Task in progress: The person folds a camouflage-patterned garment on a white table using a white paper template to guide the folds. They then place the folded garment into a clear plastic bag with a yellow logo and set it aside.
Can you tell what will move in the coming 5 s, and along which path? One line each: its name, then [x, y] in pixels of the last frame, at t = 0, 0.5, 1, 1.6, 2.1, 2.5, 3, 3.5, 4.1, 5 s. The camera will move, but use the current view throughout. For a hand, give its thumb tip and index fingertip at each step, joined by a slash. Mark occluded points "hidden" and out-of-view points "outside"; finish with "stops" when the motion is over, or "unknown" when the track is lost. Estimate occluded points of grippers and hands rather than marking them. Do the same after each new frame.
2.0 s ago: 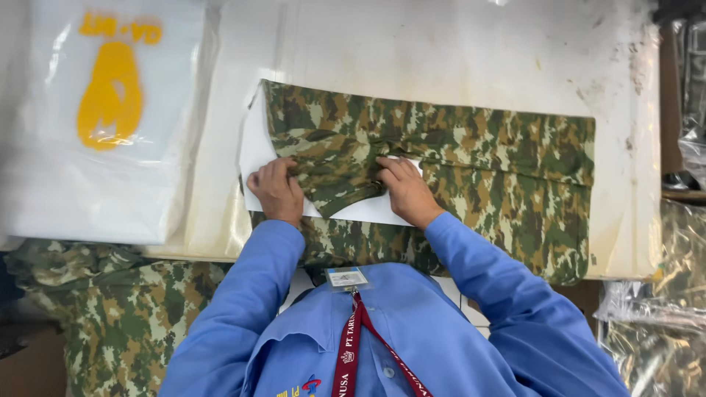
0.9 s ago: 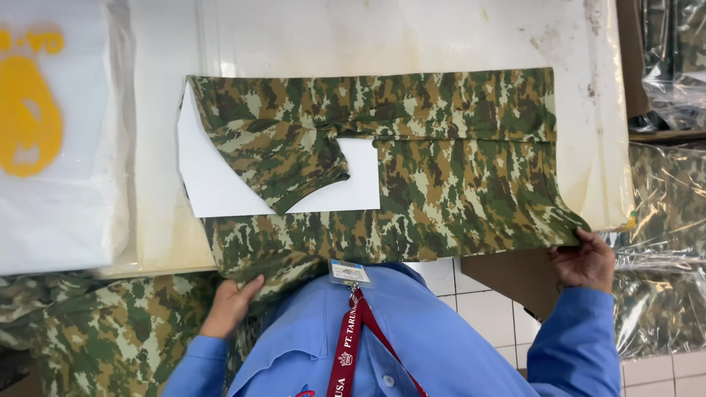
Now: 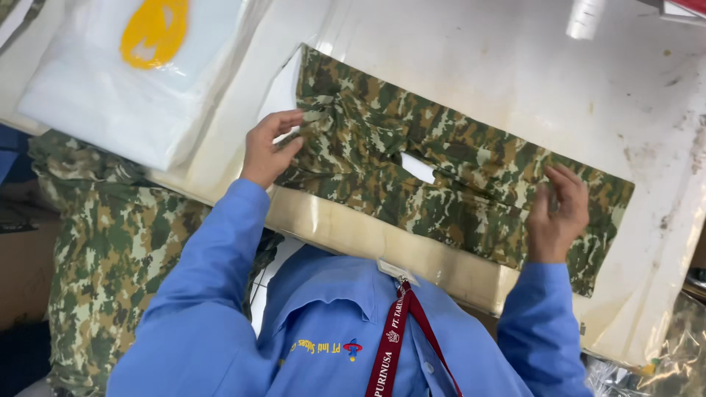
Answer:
camouflage shirt: [441, 174] [394, 166] [381, 150] [404, 145] [413, 145] [416, 145] [373, 121] [380, 117] [379, 121] [359, 129]
left hand: [302, 145]/[304, 121] [304, 150]/[303, 99] [287, 114]/[289, 89] [281, 109]/[265, 79] [288, 121]/[296, 117] [285, 114]/[292, 112] [285, 113]/[278, 95] [288, 114]/[280, 105] [286, 113]/[278, 103] [283, 116]/[272, 101]
right hand: [545, 190]/[549, 173] [345, 109]/[344, 99] [369, 91]/[370, 76] [305, 114]/[305, 110] [301, 107]/[302, 106] [302, 107]/[304, 106] outside outside outside [361, 3]/[364, 1]

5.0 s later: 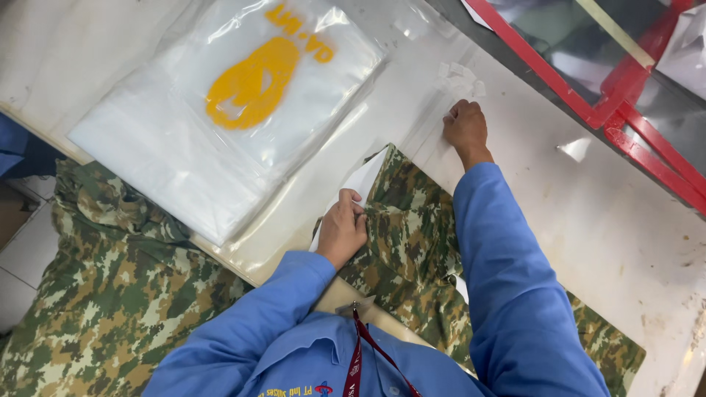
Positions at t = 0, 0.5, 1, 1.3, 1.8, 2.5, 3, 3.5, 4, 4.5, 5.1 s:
camouflage shirt: [441, 265] [450, 277] [434, 281] [428, 276] [438, 280] [497, 319] [488, 307] [495, 314] [544, 371] [431, 245] [410, 244]
white paper template: [360, 182] [360, 182] [360, 182] [360, 182] [360, 182] [360, 182] [360, 182] [360, 182] [360, 182] [334, 208] [310, 240]
small clear plastic clip: [450, 115] [407, 173] [368, 213] [365, 208] [363, 210] [370, 216] [370, 216] [370, 216] [370, 216] hidden hidden
left hand: [364, 224]/[359, 209] [364, 225]/[360, 205] [358, 225]/[356, 204] [358, 223]/[354, 202] [357, 223]/[355, 210] [349, 221]/[342, 190] [483, 340]/[503, 316] [476, 329]/[492, 324] [444, 303]/[455, 286] [366, 290]/[372, 253] [376, 280]/[361, 267]
right hand: [452, 124]/[455, 123] [407, 184]/[400, 166] [371, 212]/[367, 213] [366, 209]/[368, 213] [374, 213]/[367, 215] [416, 288]/[419, 265] outside outside outside [338, 221]/[355, 183] [446, 268]/[471, 246]

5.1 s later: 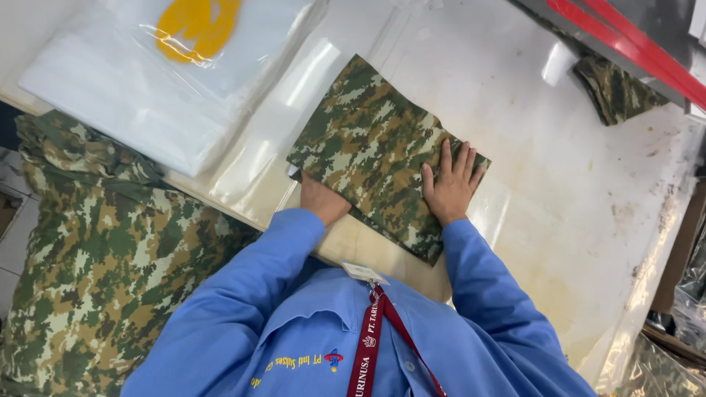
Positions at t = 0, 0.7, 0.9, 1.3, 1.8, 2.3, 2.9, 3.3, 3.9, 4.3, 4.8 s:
camouflage shirt: [388, 154] [472, 171] [469, 182] [464, 183] [466, 188] [474, 187] [477, 188] [471, 185] [468, 183] stops
white paper template: [292, 171] hidden hidden hidden hidden hidden [450, 246] [467, 256] [496, 276] [512, 282] [523, 292]
left hand: [360, 192]/[345, 186] [440, 222]/[440, 219] [419, 204]/[413, 183] [406, 212]/[398, 207] [392, 235]/[385, 239] [407, 237]/[399, 205] [411, 226]/[450, 197] [413, 242]/[425, 231] [431, 236]/[445, 236] [443, 237]/[442, 243] [443, 247]/[438, 252]
right hand: [425, 172]/[447, 148] [459, 212]/[477, 186] [521, 231]/[529, 223] [486, 266]/[490, 272] [496, 279]/[495, 285] [496, 257]/[502, 254] [432, 229]/[432, 227] [504, 266]/[513, 252] [502, 286]/[502, 271] [503, 282]/[503, 281] [505, 287]/[498, 284]

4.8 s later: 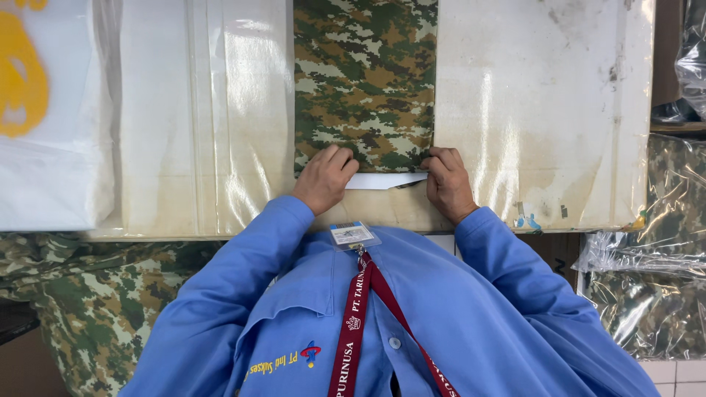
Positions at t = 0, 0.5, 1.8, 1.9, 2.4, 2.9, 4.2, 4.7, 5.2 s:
clear plastic bag with yellow logo: [33, 105] [33, 105] outside outside [147, 61] [332, 88] [326, 90] [331, 79] [326, 79]
left hand: [349, 169]/[349, 176] [343, 216]/[344, 182] [45, 101]/[45, 102] [19, 94]/[33, 101] [206, 89]/[212, 98] [351, 150]/[356, 138] [380, 129]/[376, 139] [380, 122]/[375, 124] [413, 123]/[410, 123]
right hand: [436, 173]/[425, 175] [424, 173]/[433, 156] [302, 170]/[294, 132] [301, 169]/[294, 133] [287, 163]/[289, 121] [405, 83]/[407, 73] [411, 148]/[415, 162] [427, 158]/[434, 168] [391, 141]/[394, 143]

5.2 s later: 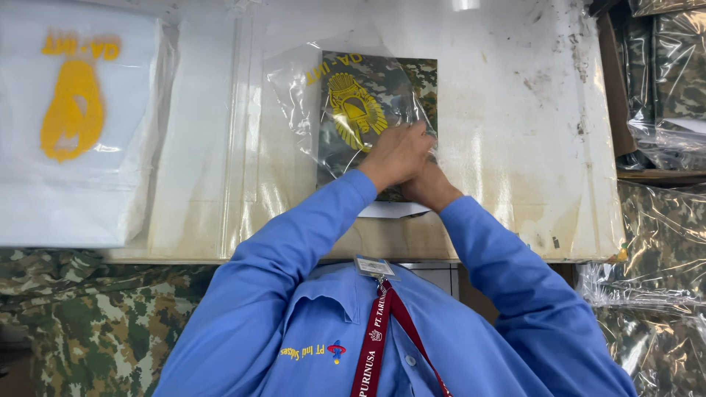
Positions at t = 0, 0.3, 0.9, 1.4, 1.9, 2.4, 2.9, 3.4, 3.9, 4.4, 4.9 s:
camouflage shirt: [377, 127] [377, 127] [377, 127] [377, 127] [398, 139] [407, 149] [389, 158] [377, 161] [372, 155] [375, 163] [375, 163]
white paper template: [389, 210] [389, 210] [389, 210] [389, 210] [344, 218] [355, 224] [380, 232] [392, 239] [399, 235] hidden hidden
clear plastic bag with yellow logo: [355, 119] [357, 108] [379, 54] outside [369, 16] [387, 1] [371, 22] [362, 24] [378, 21] [385, 59] [376, 152]
left hand: [427, 157]/[423, 157] [416, 200]/[415, 186] [356, 153]/[327, 116] [351, 55]/[325, 14] [371, 134]/[364, 100] [425, 93]/[433, 56] [442, 61]/[435, 70] [441, 70]/[436, 74] [400, 103]/[424, 76] [322, 133]/[321, 133] [312, 251]/[309, 249]
right hand: [402, 176]/[405, 178] [384, 125]/[391, 105] [405, 154]/[406, 127] [374, 37]/outside [391, 98]/[409, 49] [468, 117]/[499, 100] [447, 92]/[448, 81] [431, 106]/[426, 104] [436, 102]/[435, 95] [440, 164]/[441, 159] [436, 258]/[438, 263]

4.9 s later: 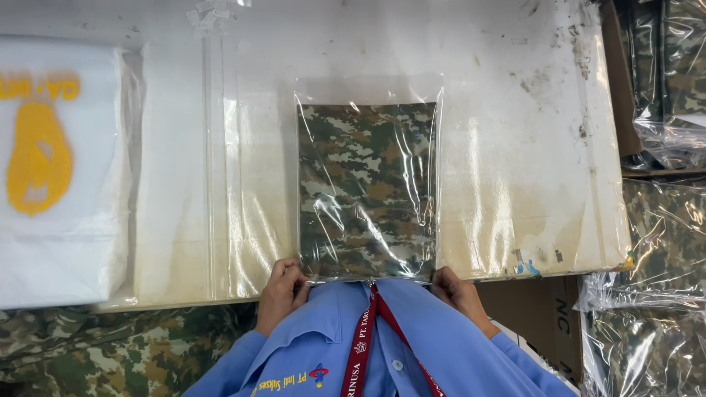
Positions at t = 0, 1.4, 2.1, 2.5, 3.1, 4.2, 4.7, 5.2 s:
camouflage shirt: [367, 190] [425, 90] [375, 165] [432, 145] [361, 182] [418, 164] [486, 148] [662, 87]
white paper template: hidden hidden [396, 252] [472, 239] [407, 262] [430, 249] [495, 230] [605, 174]
clear plastic bag with yellow logo: [368, 182] [432, 104] [379, 184] [437, 168] [362, 196] [436, 183] [516, 160] [681, 94]
right hand: [437, 291]/[440, 299] [700, 83]/outside [485, 222]/[479, 229] [502, 199]/[508, 205] [455, 232]/[460, 224] [468, 237]/[453, 234] [565, 209]/[571, 200] [693, 175]/[698, 170]

